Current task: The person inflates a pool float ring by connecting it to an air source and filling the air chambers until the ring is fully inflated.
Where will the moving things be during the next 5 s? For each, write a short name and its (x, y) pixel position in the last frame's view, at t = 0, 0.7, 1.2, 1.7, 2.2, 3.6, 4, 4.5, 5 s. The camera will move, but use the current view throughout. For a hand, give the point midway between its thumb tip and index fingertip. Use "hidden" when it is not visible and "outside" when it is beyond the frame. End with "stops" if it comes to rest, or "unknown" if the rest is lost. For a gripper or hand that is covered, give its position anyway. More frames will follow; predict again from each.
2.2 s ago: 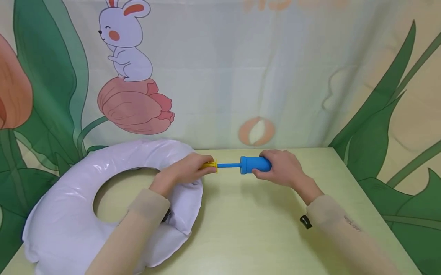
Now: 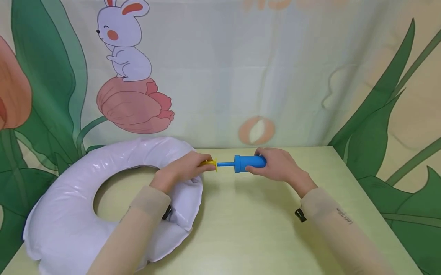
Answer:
blue hand pump with yellow nozzle: (240, 163) (249, 165) (235, 166) (250, 166) (249, 164) (259, 163) (241, 167) (236, 171) (263, 170)
white inflatable pool ring: (114, 205) (109, 206) (124, 204) (111, 205) (110, 205) (110, 206) (116, 204) (121, 203) (120, 203)
left hand: (210, 166) (209, 167) (218, 167) (208, 168) (208, 168) (208, 167) (216, 169) stops
right hand: (243, 163) (252, 164) (237, 165) (253, 165) (251, 164) (259, 161) (243, 166) (238, 169) (265, 168)

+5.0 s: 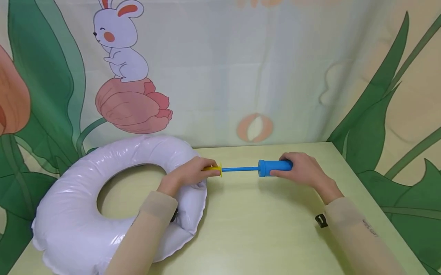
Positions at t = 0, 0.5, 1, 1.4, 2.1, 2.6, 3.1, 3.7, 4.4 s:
blue hand pump with yellow nozzle: (262, 168) (252, 170) (232, 170) (251, 168) (250, 170) (235, 173) (268, 168) (241, 166) (250, 166)
right hand: (263, 166) (254, 167) (233, 168) (254, 166) (252, 167) (239, 171) (270, 166) (244, 164) (254, 164)

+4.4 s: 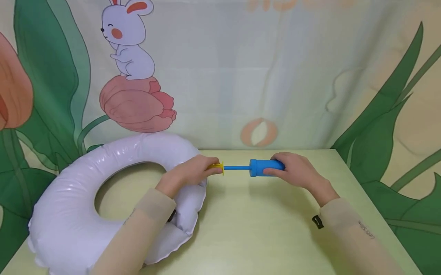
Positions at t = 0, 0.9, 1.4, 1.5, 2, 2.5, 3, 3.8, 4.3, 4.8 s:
blue hand pump with yellow nozzle: (254, 168) (242, 164) (240, 164) (246, 163) (263, 164) (234, 164) (251, 166) (242, 166) (233, 167) (264, 162)
right hand: (257, 166) (245, 162) (243, 163) (250, 162) (265, 162) (237, 162) (257, 164) (246, 165) (237, 165) (267, 160)

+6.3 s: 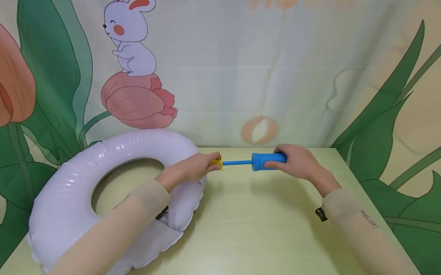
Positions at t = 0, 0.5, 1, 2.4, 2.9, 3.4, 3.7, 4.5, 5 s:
blue hand pump with yellow nozzle: (256, 162) (266, 161) (243, 160) (251, 163) (236, 165) (258, 162) (257, 159) (236, 160) (261, 159)
right hand: (260, 160) (268, 158) (247, 159) (254, 162) (240, 166) (262, 163) (260, 158) (238, 159) (261, 158)

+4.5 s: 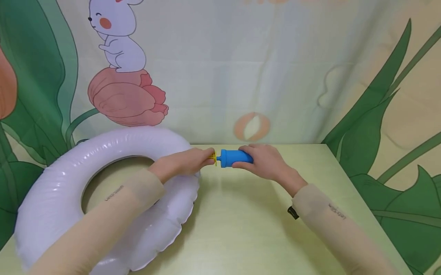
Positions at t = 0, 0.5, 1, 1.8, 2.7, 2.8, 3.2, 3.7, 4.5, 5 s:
blue hand pump with yellow nozzle: (229, 158) (254, 157) (236, 154) (243, 158) (240, 159) (237, 161) (230, 162) (256, 157) (239, 159) (230, 163)
white inflatable pool ring: (108, 199) (97, 201) (100, 197) (102, 199) (107, 199) stops
right hand: (231, 156) (254, 155) (239, 155) (246, 157) (242, 157) (238, 158) (231, 158) (259, 155) (241, 157) (232, 159)

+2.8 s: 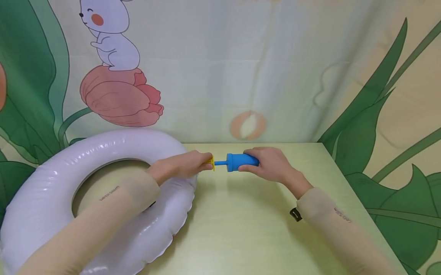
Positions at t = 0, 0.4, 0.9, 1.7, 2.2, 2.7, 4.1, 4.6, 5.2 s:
blue hand pump with yellow nozzle: (233, 163) (226, 163) (252, 158) (235, 161) (226, 164) (250, 158) (241, 161) (260, 163) (231, 163)
right hand: (234, 159) (227, 160) (255, 156) (237, 158) (228, 161) (251, 156) (242, 160) (261, 159) (232, 160)

